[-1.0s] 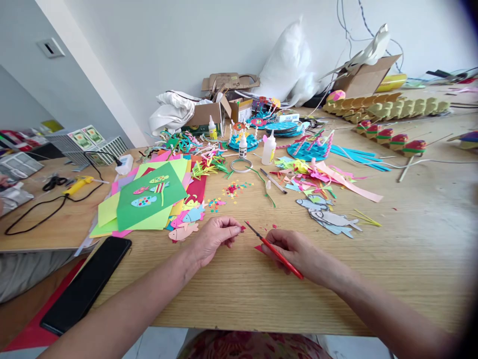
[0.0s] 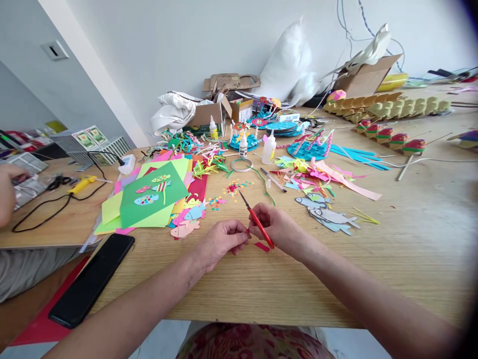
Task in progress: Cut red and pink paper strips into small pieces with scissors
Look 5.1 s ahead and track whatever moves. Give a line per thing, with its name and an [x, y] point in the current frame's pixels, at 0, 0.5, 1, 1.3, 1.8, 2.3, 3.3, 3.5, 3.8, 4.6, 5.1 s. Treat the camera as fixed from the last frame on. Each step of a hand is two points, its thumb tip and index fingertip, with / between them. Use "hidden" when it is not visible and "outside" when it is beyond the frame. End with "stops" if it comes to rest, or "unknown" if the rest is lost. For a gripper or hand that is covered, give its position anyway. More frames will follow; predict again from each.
red-handled scissors: [257, 221] [272, 239] [278, 255] [279, 255] [278, 254] [275, 251] [263, 223] [267, 219] [268, 221] [275, 253] [274, 253]
small red paper piece: [248, 232] [245, 226] [251, 226] [253, 227] [253, 227] [247, 229] [254, 233] [255, 231] [255, 230] [250, 222] [251, 225]
left hand: [253, 235]/[248, 239] [248, 228]/[245, 232] [253, 227]/[252, 230] [256, 229]/[253, 230] [256, 227]/[254, 230] [251, 229]/[249, 233] [256, 233]/[253, 238] [259, 234]/[256, 237] [259, 231]/[255, 237] [252, 224]/[250, 226] [253, 228]/[251, 229]
right hand: [251, 230]/[254, 224] [261, 234]/[268, 243] [266, 246]/[274, 258] [266, 246]/[273, 258] [266, 244]/[275, 258] [263, 244]/[272, 255] [256, 232]/[258, 226] [258, 230]/[262, 222] [255, 230]/[261, 223] [267, 244]/[278, 253] [269, 247]/[278, 255]

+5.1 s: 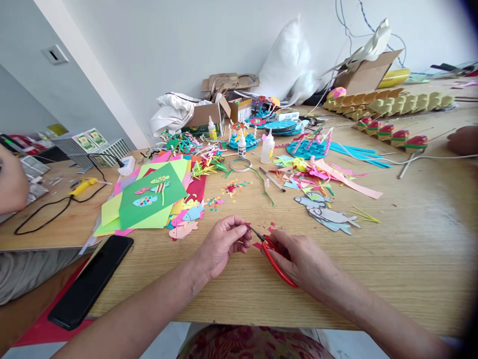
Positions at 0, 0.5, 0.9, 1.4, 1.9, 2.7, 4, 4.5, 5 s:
red-handled scissors: [272, 254] [271, 256] [280, 234] [295, 201] [301, 201] [298, 205] [297, 211] stops
small red paper piece: [248, 225] [245, 229] [244, 231] [266, 225] hidden hidden hidden hidden hidden
left hand: [250, 228]/[249, 230] [249, 231]/[246, 234] [244, 233]/[242, 232] [269, 226]/[266, 228] [246, 225]/[249, 227] [247, 228]/[247, 232] [251, 237]/[249, 240] [251, 236]/[248, 243] [247, 233]/[247, 238]
right hand: [266, 248]/[276, 256] [265, 249]/[273, 259] [269, 228]/[276, 238] [286, 203]/[292, 212] [293, 204]/[299, 211] [289, 208]/[296, 215] [288, 212]/[294, 219] stops

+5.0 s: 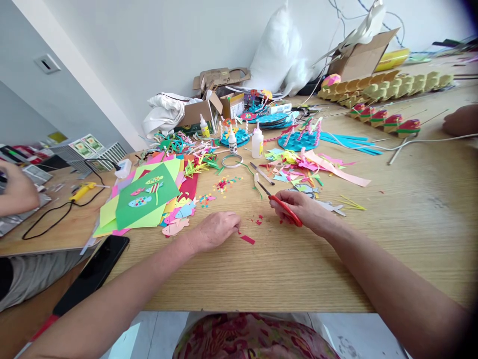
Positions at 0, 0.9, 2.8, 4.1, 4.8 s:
left hand: [236, 227]/[236, 231] [219, 180]/[221, 183] unknown

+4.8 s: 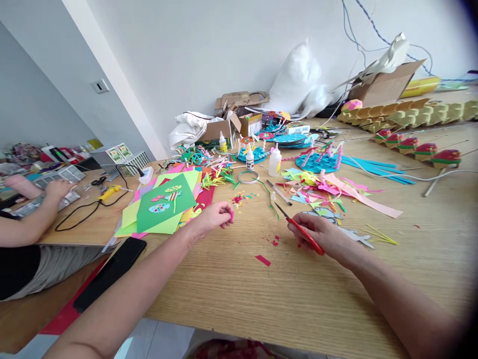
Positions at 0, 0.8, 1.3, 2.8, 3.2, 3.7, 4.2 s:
red-handled scissors: [298, 228] [288, 228] [271, 223] [263, 257] [263, 257] [271, 253] [279, 249]
small pink paper piece: [231, 215] [264, 242] [260, 239] [256, 244] hidden hidden hidden
left hand: [229, 219]/[233, 219] [257, 237]/[266, 241] [255, 235]/[263, 240] [248, 242]/[248, 245] [248, 254]/[250, 260] [262, 261]/[269, 259] [267, 257]/[273, 259]
right hand: [287, 227]/[296, 235] [276, 234]/[283, 235] [259, 233]/[265, 227] [264, 257]/[265, 256] [268, 259]/[267, 258] [270, 254]/[273, 256] [270, 260]/[275, 251]

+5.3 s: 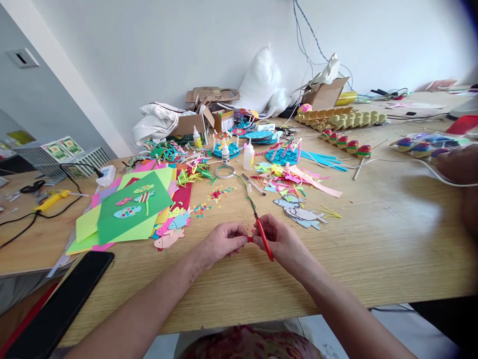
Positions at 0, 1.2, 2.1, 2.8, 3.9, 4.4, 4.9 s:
red-handled scissors: [261, 231] [275, 264] [268, 271] [252, 248] [268, 274] stops
red paper strip: [249, 239] [244, 234] [237, 243] [239, 256] [234, 242] [238, 246] [239, 246]
left hand: [250, 240]/[248, 244] [247, 235]/[246, 238] [239, 244]/[241, 246] [240, 257]/[236, 266] [235, 246]/[236, 247] [240, 248]/[241, 251] [242, 250]/[242, 251]
right hand: [248, 237]/[256, 232] [260, 258]/[271, 271] [256, 265]/[266, 279] [241, 261]/[248, 252] [257, 268]/[267, 282] stops

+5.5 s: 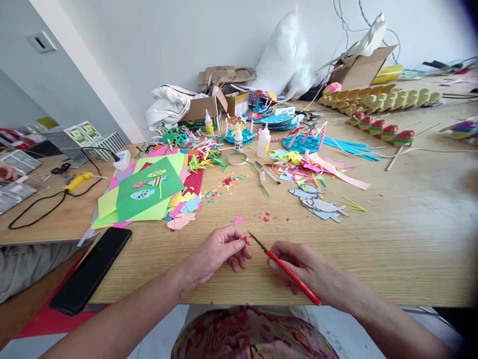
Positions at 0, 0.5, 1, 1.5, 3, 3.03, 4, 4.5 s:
red-handled scissors: [282, 266] [263, 237] [267, 229] [282, 263] [270, 236] [268, 235] [268, 235] [274, 262]
red paper strip: [246, 241] [253, 241] [254, 239] [246, 227] [250, 238] [250, 238] [247, 234] [245, 225]
left hand: [251, 242]/[246, 248] [258, 254]/[255, 257] [258, 241]/[252, 247] [248, 228]/[248, 232] [250, 237]/[252, 244] [251, 237]/[252, 245] [253, 236]/[252, 242] [248, 227]/[249, 232]
right hand: [267, 259]/[278, 272] [254, 248]/[259, 241] [256, 238]/[260, 231] [270, 256]/[280, 268] [257, 246]/[264, 241] [254, 244]/[262, 239] [258, 236]/[263, 238] [264, 252]/[272, 266]

